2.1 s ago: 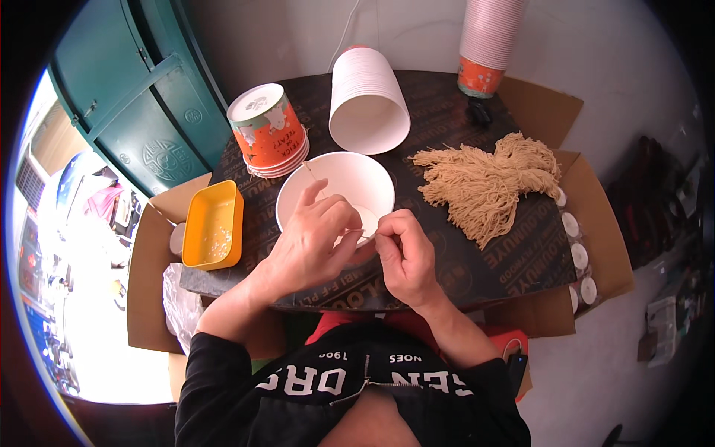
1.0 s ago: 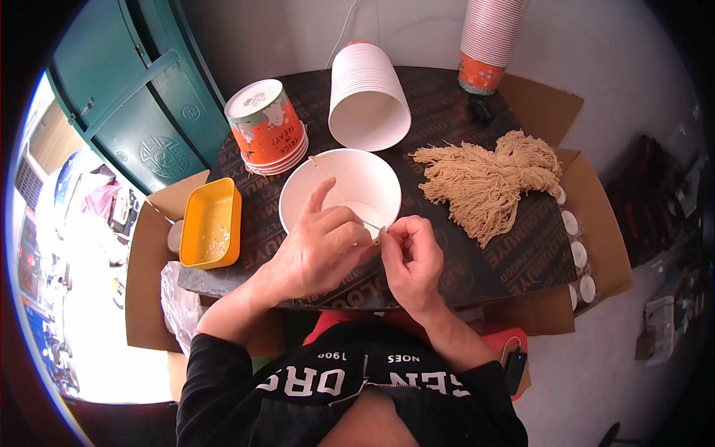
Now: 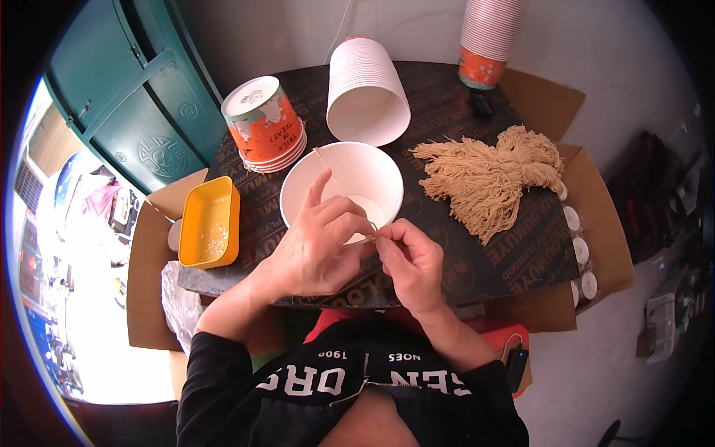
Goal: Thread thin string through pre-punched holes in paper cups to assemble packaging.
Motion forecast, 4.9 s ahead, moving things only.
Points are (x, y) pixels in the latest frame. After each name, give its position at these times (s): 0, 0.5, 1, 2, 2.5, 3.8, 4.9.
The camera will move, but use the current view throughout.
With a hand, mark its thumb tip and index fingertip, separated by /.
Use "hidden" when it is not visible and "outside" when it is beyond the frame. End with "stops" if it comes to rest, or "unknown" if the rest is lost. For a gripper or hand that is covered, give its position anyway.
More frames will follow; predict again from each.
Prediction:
orange paper cup with white inside: (345, 190) (347, 192) (349, 193) (180, 117) (225, 66) (260, 117) (262, 117)
thin tan string: (374, 229) (390, 211) (396, 203) hidden hidden hidden hidden
left hand: (356, 238)/(367, 235) (353, 241)/(356, 242) (337, 239)/(342, 239) (168, 89)/(171, 79) (266, 76)/(266, 71) (325, 135)/(315, 125) (345, 145)/(341, 139)
right hand: (377, 241)/(375, 243) (401, 222)/(402, 230) (410, 223)/(413, 228) (436, 241)/(433, 229) (437, 250)/(429, 248) (420, 161)/(423, 151) (411, 129)/(415, 130)

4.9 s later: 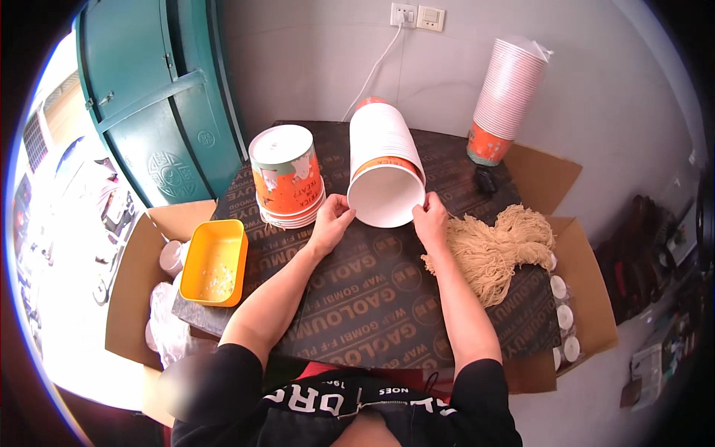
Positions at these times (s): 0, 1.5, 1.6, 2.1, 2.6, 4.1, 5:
orange paper cup with white inside: (385, 192) (347, 263) (348, 260) (369, 256) (383, 261) (358, 277) (358, 277)
left hand: (355, 209)/(352, 202) (336, 242)/(334, 240) (345, 271)/(343, 266) (357, 292)/(356, 285) (357, 293)/(356, 285) (187, 250)/(182, 257) (198, 245)/(197, 247)
right hand: (419, 202)/(422, 203) (380, 289)/(387, 287) (377, 291)/(380, 287) (368, 298)/(372, 287) (359, 301)/(366, 294) (472, 303)/(474, 299) (536, 284)/(530, 288)

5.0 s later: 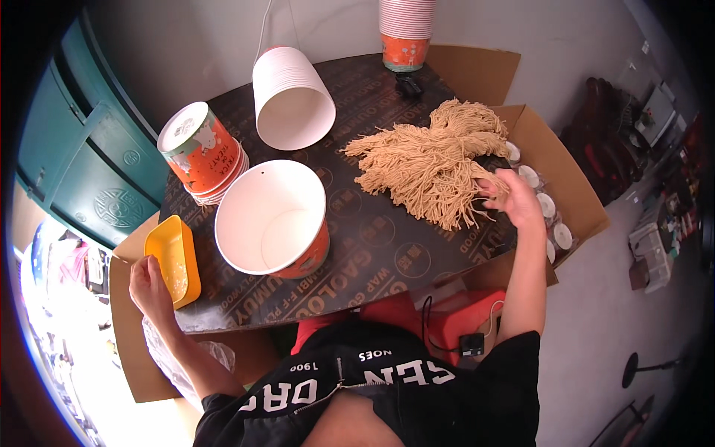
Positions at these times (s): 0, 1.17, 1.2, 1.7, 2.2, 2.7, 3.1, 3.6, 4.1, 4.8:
thin tan string: hidden (428, 230) (424, 237) (440, 227) (453, 220) (438, 218) (421, 215) (411, 224) (410, 234) (409, 232)
bundle of tan strings: (432, 161) (432, 161) (432, 161) (432, 161) (431, 151) (428, 124) (427, 131) stops
left hand: (149, 257)/(151, 259) (194, 263)/(202, 264) (203, 264)/(211, 266) (270, 304)/(269, 302) (255, 283)/(259, 289) (264, 300)/(267, 304) (334, 301)/(333, 297) (354, 305)/(353, 288) (327, 294)/(323, 293) (280, 282)/(275, 271)
right hand: (497, 175)/(492, 181) (392, 299)/(395, 292) (375, 313)/(378, 307) (375, 232)/(374, 211) (440, 145)/(464, 129) (427, 144)/(448, 118) (367, 249)/(354, 218) (352, 263)/(334, 237) (340, 291)/(343, 292) (337, 279)/(345, 282)

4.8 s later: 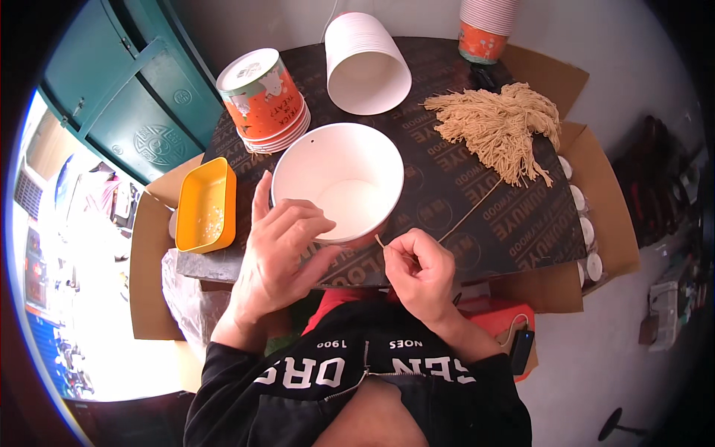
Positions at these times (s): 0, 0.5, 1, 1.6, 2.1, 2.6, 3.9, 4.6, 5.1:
orange paper cup with white inside: (338, 186) (338, 186) (338, 186) (336, 177) (310, 178) (306, 177) (315, 177) stops
thin tan string: (461, 220) (462, 216) (459, 216) (455, 215) (447, 203) (391, 225) (366, 177) (367, 181) (367, 186)
left hand: (327, 244)/(326, 230) (317, 224)/(320, 213) (334, 225)/(353, 203) (351, 226)/(345, 227) (360, 205)/(352, 214) (365, 202)/(364, 199) (359, 205)/(354, 195) (353, 199)/(354, 193) (356, 198)/(352, 193)
right hand: (386, 252)/(394, 257) (382, 249)/(389, 253) (380, 241)/(386, 248) (372, 236)/(378, 234) (364, 216)/(366, 214) (396, 195)/(384, 200) (381, 189)/(372, 174) (374, 192)/(360, 179) (372, 202)/(372, 196)

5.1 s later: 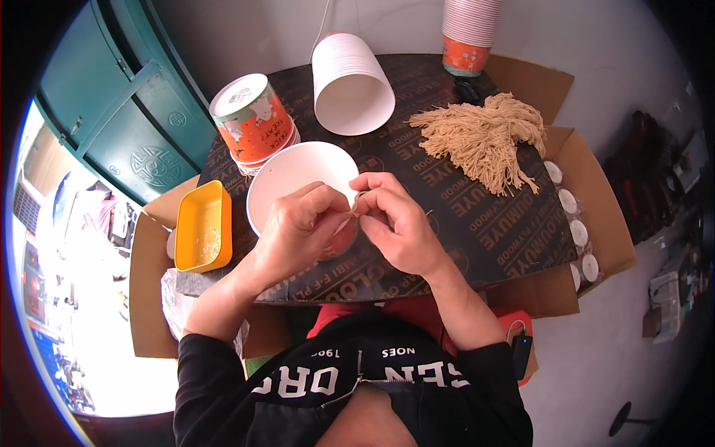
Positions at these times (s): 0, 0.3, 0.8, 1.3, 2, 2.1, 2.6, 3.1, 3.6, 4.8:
orange paper cup with white inside: (304, 193) (305, 193) (306, 193) (308, 189) (306, 188) (306, 188) (307, 190) (309, 190) (303, 185) (323, 166)
thin tan string: (356, 205) (357, 204) (350, 221) (354, 220) (358, 231) (359, 232) (364, 225) (366, 234) (352, 232) (377, 139)
left hand: (344, 217)/(340, 212) (341, 215)/(337, 212) (326, 201)/(322, 203) (336, 219)/(337, 214) (344, 231)/(344, 220) (345, 228)/(345, 219) (335, 219)/(331, 216) (329, 218)/(327, 221) (319, 209)/(316, 207) (323, 208)/(329, 200)
right hand: (360, 220)/(359, 215) (359, 219)/(361, 214) (364, 244)/(361, 236) (362, 216)/(361, 220) (363, 216)/(348, 227) (365, 216)/(349, 228) (370, 232)/(369, 227) (385, 239)/(386, 246) (378, 252)/(381, 261) (416, 152)/(404, 145)

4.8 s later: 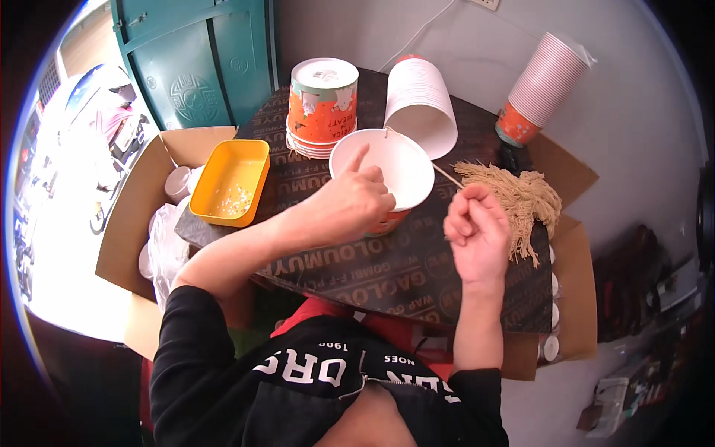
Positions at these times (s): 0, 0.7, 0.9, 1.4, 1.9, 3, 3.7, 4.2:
thin tan string: (449, 177) (441, 187) (416, 224) (426, 207) (430, 208) (423, 213) (418, 168) (418, 167)
left hand: (369, 213)/(377, 209) (398, 266)/(395, 272) (391, 257)/(387, 256) (382, 230)/(377, 221) (362, 213)/(363, 210) (372, 204)/(378, 199) (392, 222)/(384, 218) (398, 217)/(396, 219)
right hand: (475, 201)/(469, 192) (460, 207)/(454, 200) (434, 231)/(433, 208) (399, 240)/(400, 237) (412, 234)/(413, 234) (406, 238)/(411, 244) (401, 233)/(406, 235) (398, 233)/(402, 229)

